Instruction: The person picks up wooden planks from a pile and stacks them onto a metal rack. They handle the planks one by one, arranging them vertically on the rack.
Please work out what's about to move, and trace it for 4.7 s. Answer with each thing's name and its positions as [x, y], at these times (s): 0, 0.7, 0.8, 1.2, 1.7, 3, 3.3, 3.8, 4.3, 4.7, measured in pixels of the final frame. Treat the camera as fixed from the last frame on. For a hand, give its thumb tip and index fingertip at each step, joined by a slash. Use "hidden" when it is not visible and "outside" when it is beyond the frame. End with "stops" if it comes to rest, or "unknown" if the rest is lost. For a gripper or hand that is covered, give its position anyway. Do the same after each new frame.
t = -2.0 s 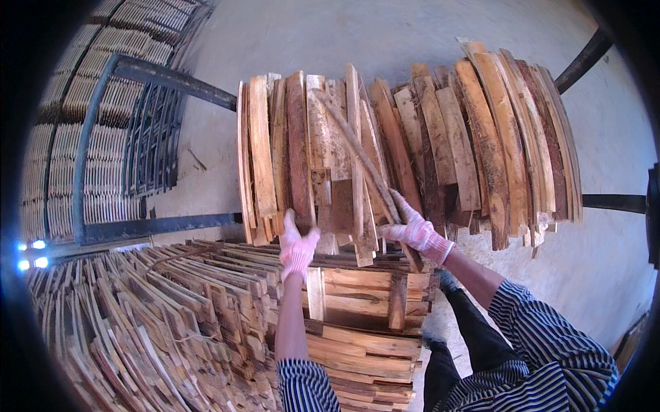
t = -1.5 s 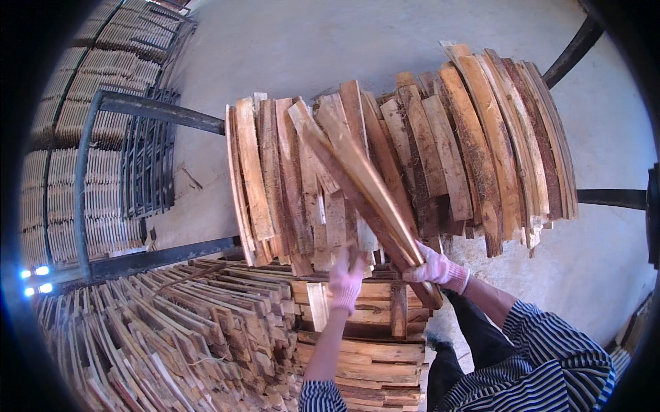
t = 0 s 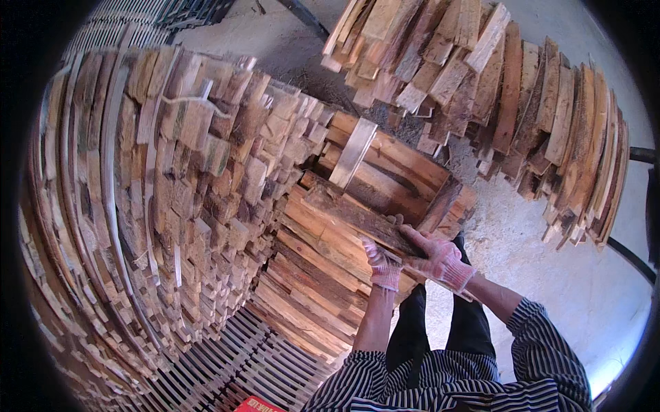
dark bark-covered plank: [376, 229] [357, 200] [371, 209] stops
long tan plank: [376, 237] [355, 251] [355, 251] [385, 184] [390, 193] stops
short pale plank: [488, 37] [488, 37] [488, 37] [488, 37] [488, 37] [585, 99] [587, 106] [513, 100] [465, 258] [413, 256]
weathered gray-brown plank: hidden hidden hidden hidden [478, 78] [478, 78] [482, 72] [508, 112] [453, 209] [383, 236]
left hand: [364, 234]/[385, 217] [325, 247]/[347, 227] [330, 245]/[349, 227] [381, 232]/[342, 210] [419, 112]/[397, 101] [480, 132]/[453, 89] [478, 129]/[472, 84] [510, 211]/[489, 150] [423, 217]/[463, 197] [376, 239]/[388, 231]
right hand: [408, 266]/[406, 227] [369, 221]/[362, 199] [364, 239]/[355, 215] [388, 199]/[381, 183] [448, 108]/[470, 91] [569, 152]/[588, 133] [577, 148]/[589, 136] [499, 127]/[509, 119] [500, 283]/[465, 268] [419, 281]/[418, 251]

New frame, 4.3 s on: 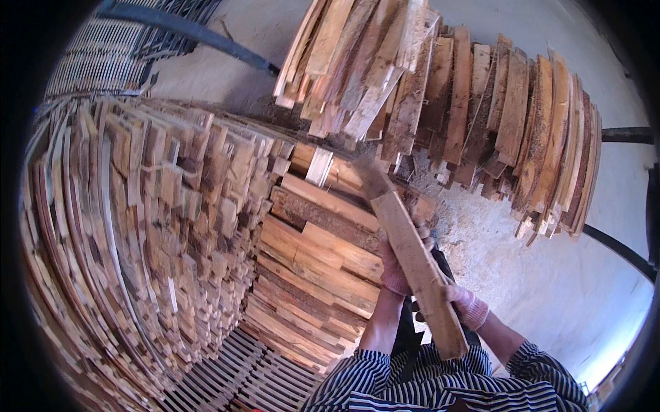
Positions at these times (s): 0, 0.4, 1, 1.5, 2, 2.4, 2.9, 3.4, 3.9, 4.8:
short pale plank: [418, 268] [375, 268] [322, 193] [324, 208] [324, 208] [324, 208] [324, 208] [324, 208] [324, 208] [331, 202]
weathered gray-brown plank: [397, 227] [347, 253] [337, 268] [323, 211] [359, 193] [346, 192] stops
speckled brown plank: [409, 93] [409, 93] [409, 93] [409, 93] [409, 93] [409, 93] [435, 86] [486, 73] [440, 164] [355, 170]
left hand: [373, 235]/[414, 212] [343, 255]/[355, 246] [308, 260]/[324, 248] [341, 222]/[316, 213] [346, 221]/[309, 211] [394, 137]/[378, 134] [386, 121]/[393, 128] [421, 147]/[413, 144] [422, 163]/[425, 163] [371, 227]/[325, 212]
right hand: [451, 289]/[424, 276] [383, 291]/[379, 264] [332, 212]/[323, 197] [351, 223]/[343, 193] [351, 199]/[352, 172] [395, 160]/[414, 160] [409, 117]/[407, 116] [485, 157]/[503, 131] [451, 266]/[473, 213] [365, 193]/[360, 171]

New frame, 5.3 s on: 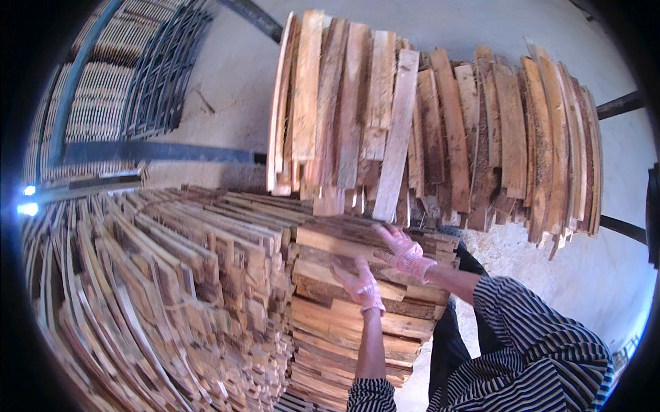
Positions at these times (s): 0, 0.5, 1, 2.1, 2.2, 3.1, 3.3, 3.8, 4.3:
long whitish plank: [396, 136] [399, 123] [458, 107] [426, 107] [418, 107] [328, 352] [306, 370] [352, 342] [463, 346]
light yellow plank: [306, 88] [306, 88] [306, 88] [359, 96] [369, 109] [320, 365] [284, 389] [308, 376] [359, 392]
reddish-brown plank: [353, 108] [355, 88] [392, 84] [419, 98] [412, 99] [317, 381] [287, 401] hidden hidden
left hand: [362, 255]/[335, 258] [356, 180]/[333, 147] [420, 184]/[396, 159] [408, 167]/[385, 164] [425, 183]/[398, 174] [328, 366]/[330, 346] [348, 367]/[333, 361] [366, 377]/[348, 362] [374, 392]/[352, 384]
right hand: [378, 251]/[378, 227] [368, 185]/[403, 175] [467, 187]/[476, 150] [454, 203]/[452, 162] [447, 204]/[447, 162] [428, 383]/[414, 343] [365, 397]/[339, 363] [373, 381]/[362, 347] [458, 350]/[460, 341]

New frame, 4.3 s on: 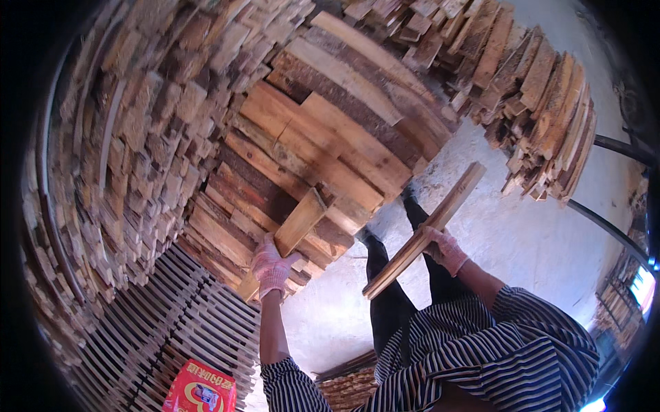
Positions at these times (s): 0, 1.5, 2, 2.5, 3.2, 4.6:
long whitish plank: [426, 231] [386, 165] [377, 161] stops
light yellow plank: [284, 242] [288, 271] [290, 260] hidden hidden hidden
orange plank with bark: [550, 101] [550, 101] [550, 101] [550, 101] [571, 111] [550, 123]
golden-orange plank: [564, 111] [564, 111] [564, 111] [564, 111] [573, 117] [548, 117]
left hand: [298, 256]/[272, 235] [299, 272]/[281, 259] [295, 277]/[273, 258] [411, 139]/[395, 116] [522, 134]/[518, 144] [566, 126]/[557, 136]
right hand: [426, 227]/[425, 223] [378, 172]/[371, 169] [355, 175]/[353, 170] [464, 128]/[479, 105] [578, 160]/[580, 150] [565, 156]/[566, 165]

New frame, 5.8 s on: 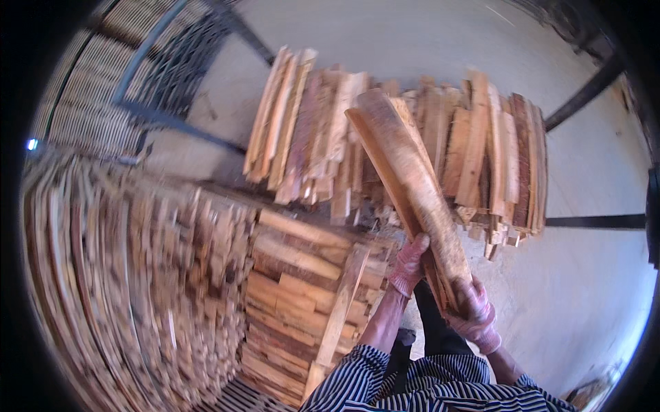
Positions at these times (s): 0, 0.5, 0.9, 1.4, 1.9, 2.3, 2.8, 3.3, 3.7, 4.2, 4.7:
orange plank with bark: [412, 201] [232, 349] [263, 347] [236, 338] [272, 266] [267, 268] [264, 259] stops
golden-orange plank: [397, 201] [221, 370] [242, 368] [208, 373] [241, 362] [242, 350] [248, 339] stops
left hand: [424, 239]/[432, 229] [252, 368]/[255, 351] [275, 352]/[272, 338] [250, 377]/[246, 352] [267, 361]/[250, 355] [266, 352]/[249, 343] [266, 347]/[244, 339] [381, 259]/[365, 248] [431, 156]/[407, 151] [432, 152]/[424, 160] [435, 145]/[437, 150]
right hand: [453, 312]/[472, 271] [345, 374]/[325, 342] [274, 359]/[255, 331] [265, 345]/[246, 321] [274, 262]/[262, 264] [265, 269]/[267, 266] [298, 310]/[284, 298] [464, 190]/[492, 179] [475, 178]/[495, 169] [463, 157]/[475, 169] [464, 141]/[460, 159]

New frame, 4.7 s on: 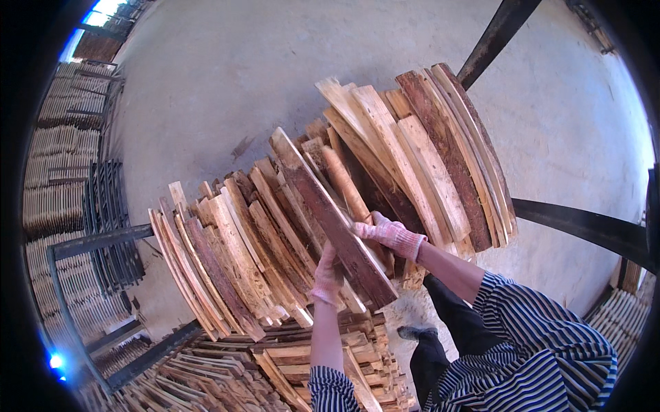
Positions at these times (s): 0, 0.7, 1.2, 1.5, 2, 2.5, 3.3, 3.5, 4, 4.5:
bunch of mixed brown planks: [335, 218] [323, 240] [340, 265] [329, 278] [378, 303] [356, 344] [319, 409] [325, 390] hidden hidden
bunch of pale long planks: [402, 170] [402, 170] [402, 170] [402, 170] [402, 170] [402, 170] [402, 170] [402, 170] [412, 179] [378, 185]
left hand: [330, 243]/[339, 231] [309, 276]/[323, 262] [346, 299]/[352, 286] [317, 309]/[331, 295] [369, 331]/[375, 311] [387, 367]/[374, 350] [334, 405]/[330, 403] [326, 403]/[316, 409] [429, 259]/[448, 253] [372, 268]/[393, 269]
right hand: [356, 228]/[371, 216] [328, 286]/[361, 240] [358, 276]/[387, 257] [356, 278]/[371, 266] [406, 299]/[411, 258] [393, 364]/[374, 315] [328, 398]/[309, 379] [374, 333]/[376, 305] [461, 210]/[472, 187] [407, 207]/[425, 189]

